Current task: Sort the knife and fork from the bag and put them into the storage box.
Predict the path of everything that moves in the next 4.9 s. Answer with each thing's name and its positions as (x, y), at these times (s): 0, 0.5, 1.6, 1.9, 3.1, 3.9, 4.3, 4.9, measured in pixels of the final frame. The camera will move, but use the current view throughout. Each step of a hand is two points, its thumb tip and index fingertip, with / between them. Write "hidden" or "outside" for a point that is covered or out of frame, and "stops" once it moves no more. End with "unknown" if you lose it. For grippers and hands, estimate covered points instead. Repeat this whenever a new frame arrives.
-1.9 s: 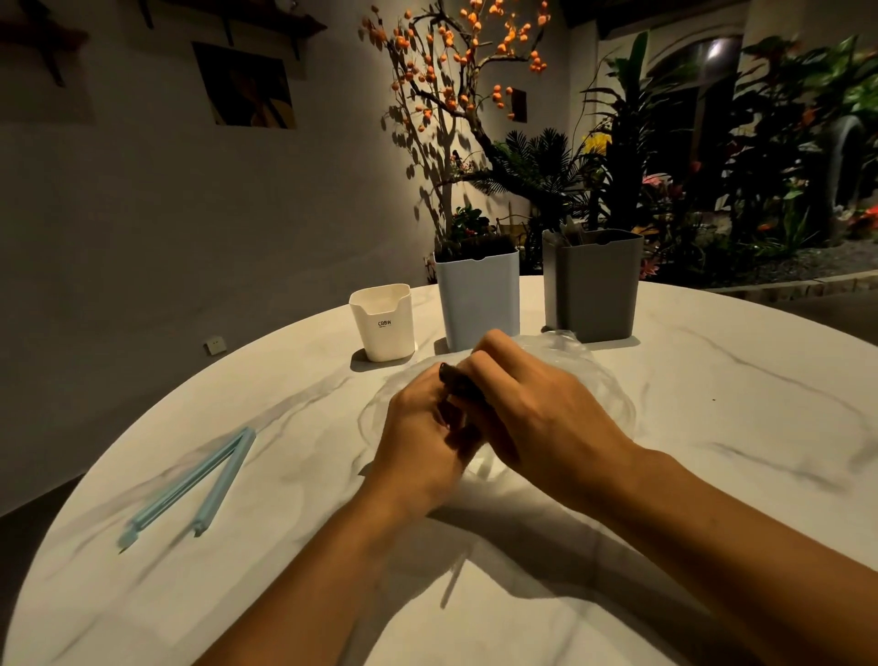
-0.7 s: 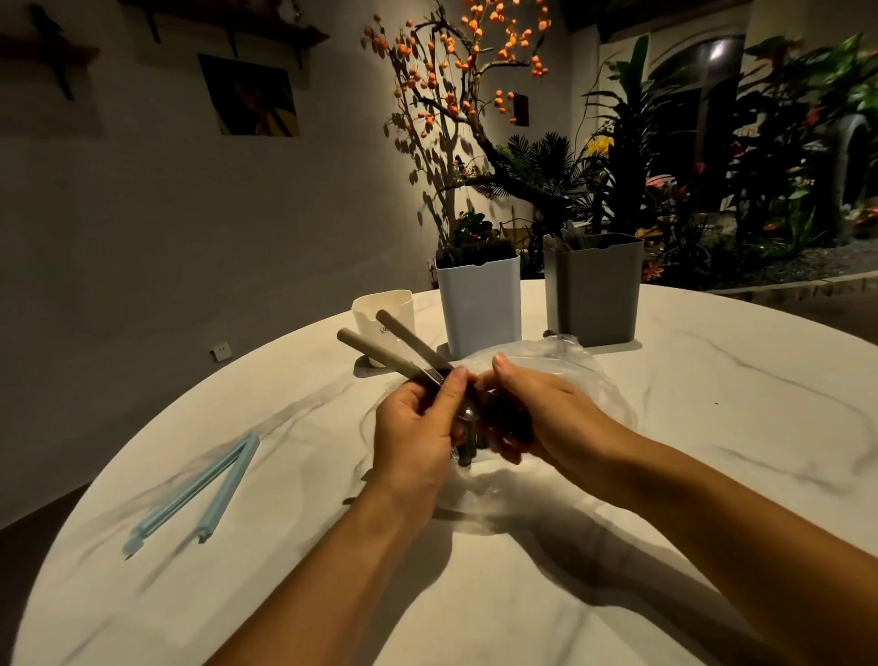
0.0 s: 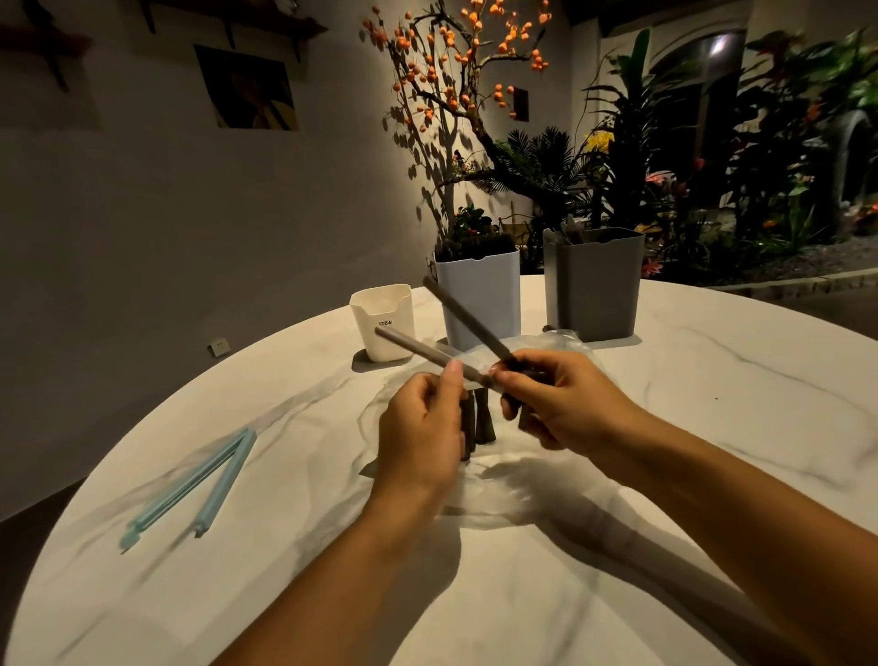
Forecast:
dark plastic knife: (483, 334) (503, 400) (504, 356) (527, 280) (598, 176) hidden hidden hidden
dark plastic fork: (446, 361) (492, 404) (490, 360) (499, 296) (523, 255) (493, 243) (505, 190) (455, 237)
small clear plastic utensil: hidden hidden hidden hidden (534, 237) hidden hidden (424, 257)
left hand: (460, 359)/(471, 384) (512, 421)/(494, 397) (501, 316)/(526, 366) (521, 263)/(543, 296) (522, 235)/(539, 262) (498, 240)/(502, 260) (423, 255)/(443, 263) (417, 266)/(436, 269)
right hand: (494, 373)/(481, 379) (499, 411)/(484, 400) (507, 303)/(504, 282) (537, 239)/(552, 170) (609, 151)/(624, 96) (497, 223)/(507, 221) (529, 134)/(530, 115) (450, 229)/(445, 220)

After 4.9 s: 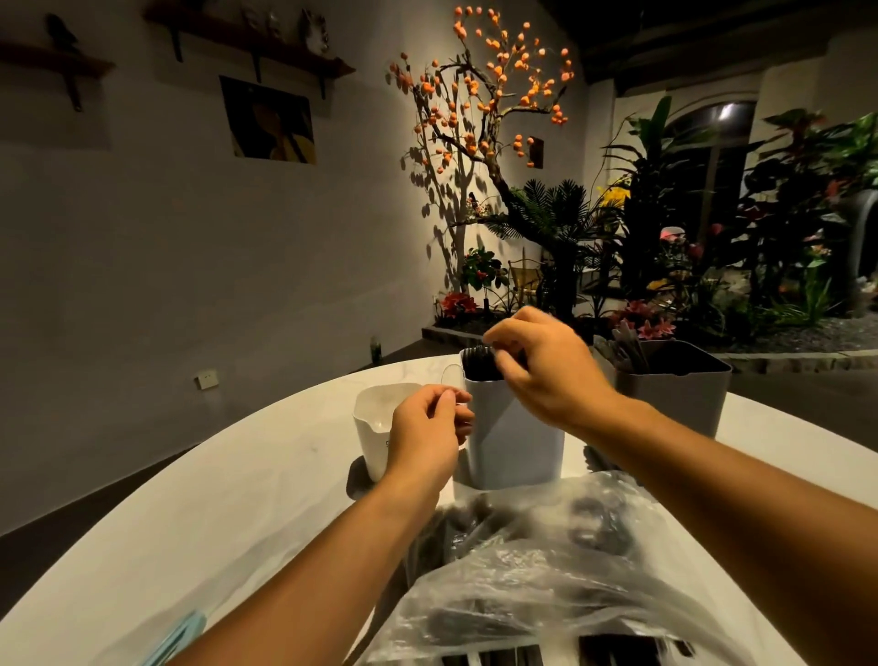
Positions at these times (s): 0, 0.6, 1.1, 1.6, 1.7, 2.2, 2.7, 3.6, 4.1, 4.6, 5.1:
small clear plastic utensil: (451, 376) (401, 373) hidden hidden hidden hidden hidden hidden hidden hidden hidden
left hand: (442, 387)/(466, 394) (359, 419)/(364, 385) (355, 433)/(358, 391) (399, 442)/(423, 446) (417, 464)/(440, 488) (481, 646)/(472, 554) (442, 612)/(461, 540) (478, 665)/(516, 617) (487, 662)/(504, 610) outside/(486, 584) (489, 645)/outside
right hand: (489, 349)/(482, 332) (412, 359)/(406, 357) (410, 401)/(390, 387) (468, 447)/(453, 455) (485, 493)/(477, 508) outside/(534, 664) outside/(499, 654) outside outside outside/(504, 655) outside

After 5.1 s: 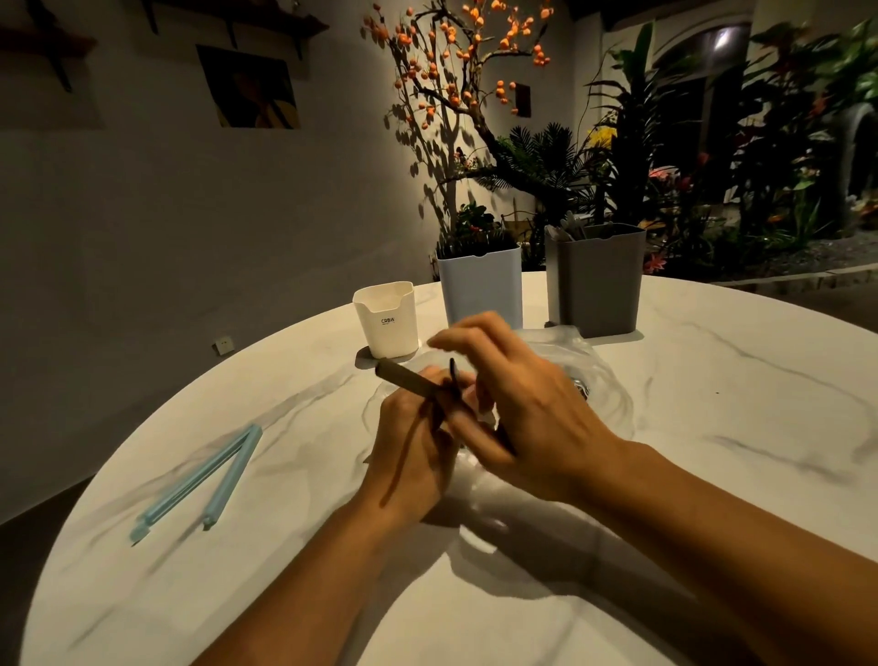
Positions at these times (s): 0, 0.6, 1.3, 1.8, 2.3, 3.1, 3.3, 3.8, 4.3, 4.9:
dark plastic knife: (454, 376) (413, 352) (445, 382) (483, 413) (477, 372) (518, 271) (525, 247) (555, 227) (604, 167) hidden
dark plastic fork: (418, 384) (396, 368) (442, 368) (478, 434) (467, 380) (505, 289) (512, 268) (545, 240) (516, 259) (503, 236)
left hand: (449, 382)/(467, 390) (441, 351)/(456, 354) (496, 379)/(480, 355) (499, 393)/(506, 410) (485, 349)/(500, 388) (513, 260)/(540, 287) (519, 235)/(541, 264) (548, 218)/(570, 233) (511, 237)/(528, 235) (493, 245)/(503, 230)
right hand: (435, 403)/(432, 351) (466, 368)/(456, 410) (505, 339)/(496, 351) (503, 338)/(501, 322) (478, 328)/(478, 280) (522, 235)/(533, 176) (531, 214)/(541, 164) (559, 196)/(563, 149) (618, 140)/(634, 93) (492, 190)/(507, 200)

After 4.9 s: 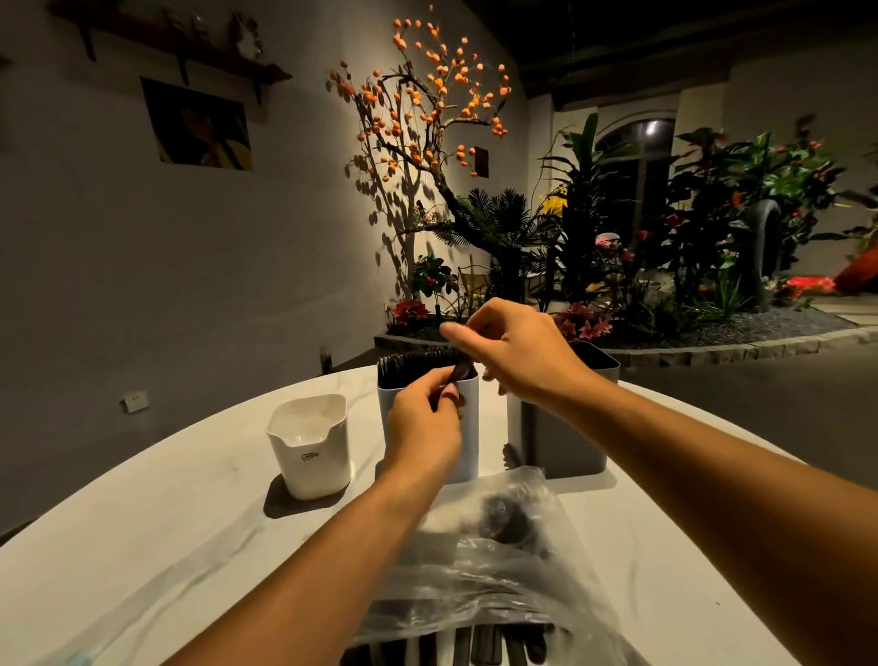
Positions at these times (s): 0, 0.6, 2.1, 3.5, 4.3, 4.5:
dark plastic fork: (457, 375) (451, 341) hidden hidden hidden hidden
left hand: (445, 383)/(458, 361) (414, 423)/(391, 364) (419, 663)/(416, 598) (376, 657)/(377, 590) stops
right hand: (445, 325)/(463, 332) (458, 333)/(450, 312) outside/(424, 627) outside outside outside

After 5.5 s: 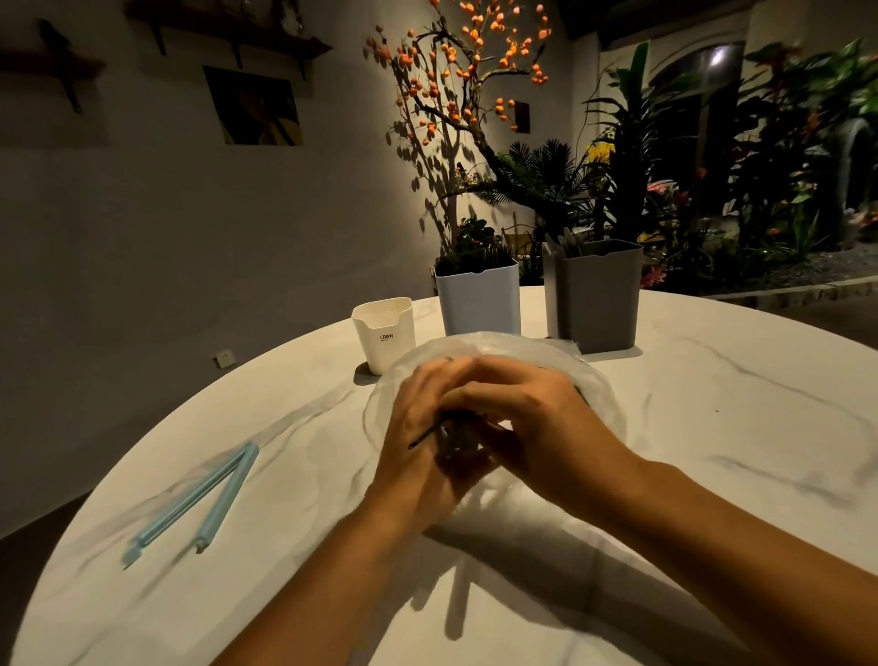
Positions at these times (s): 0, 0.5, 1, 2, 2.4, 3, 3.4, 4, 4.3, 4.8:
dark plastic knife: (446, 426) (419, 380) (348, 338) (387, 358) (400, 367) (464, 408) (463, 432) (463, 427) (456, 421) (460, 436)
pair of dark plastic forks: (457, 434) (412, 400) (355, 356) (394, 388) (404, 391) (468, 414) (467, 439) (468, 433) (471, 429) (471, 441)
right hand: (456, 426)/(433, 399) (417, 427)/(410, 360) (497, 350)/(484, 357) (477, 357)/(452, 388) (471, 374)/(455, 370) (480, 389)/(472, 377) (497, 379)/(494, 343) (512, 373)/(508, 345) (505, 378)/(495, 333) (509, 367)/(497, 333)

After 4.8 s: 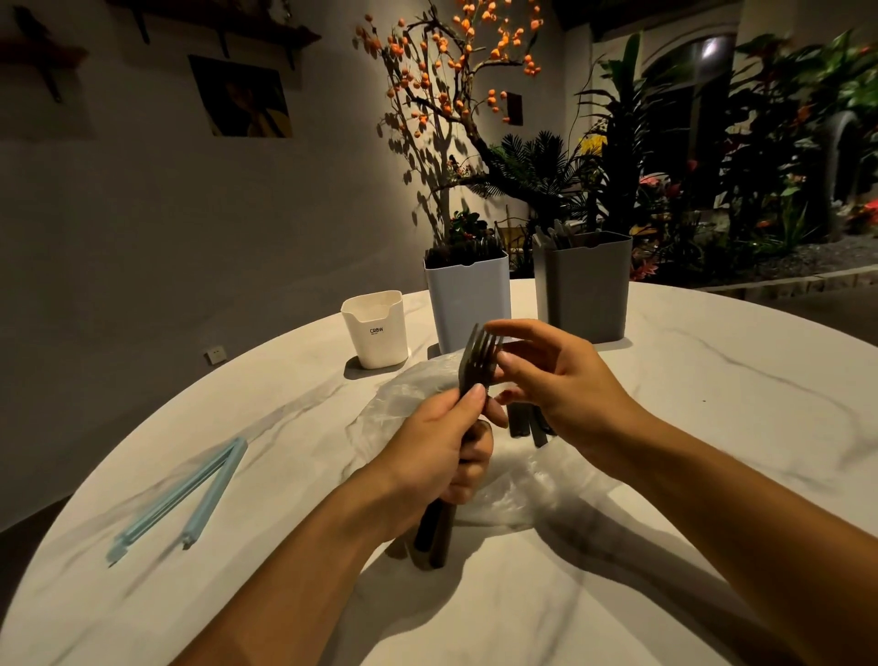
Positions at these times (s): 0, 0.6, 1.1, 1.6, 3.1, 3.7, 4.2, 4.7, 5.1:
dark plastic knife: (449, 428) (476, 377) (509, 321) (530, 243) hidden hidden hidden hidden hidden
pair of dark plastic forks: (460, 433) (464, 374) (494, 338) (519, 257) (470, 226) (467, 245) hidden hidden hidden
left hand: (483, 386)/(504, 424) (472, 319)/(507, 340) (497, 294)/(520, 338) (521, 216)/(543, 259) (452, 218)/(477, 242) (406, 251)/(429, 247) (401, 239)/(425, 244) (445, 364)/(461, 384) (499, 395)/(466, 309)
right hand: (498, 359)/(486, 325) (481, 302)/(492, 269) (514, 244)/(519, 225) (536, 208)/(529, 163) (481, 194)/(465, 180) (469, 236)/(462, 231) (480, 248)/(473, 249) (480, 416)/(478, 424) (538, 404)/(525, 393)

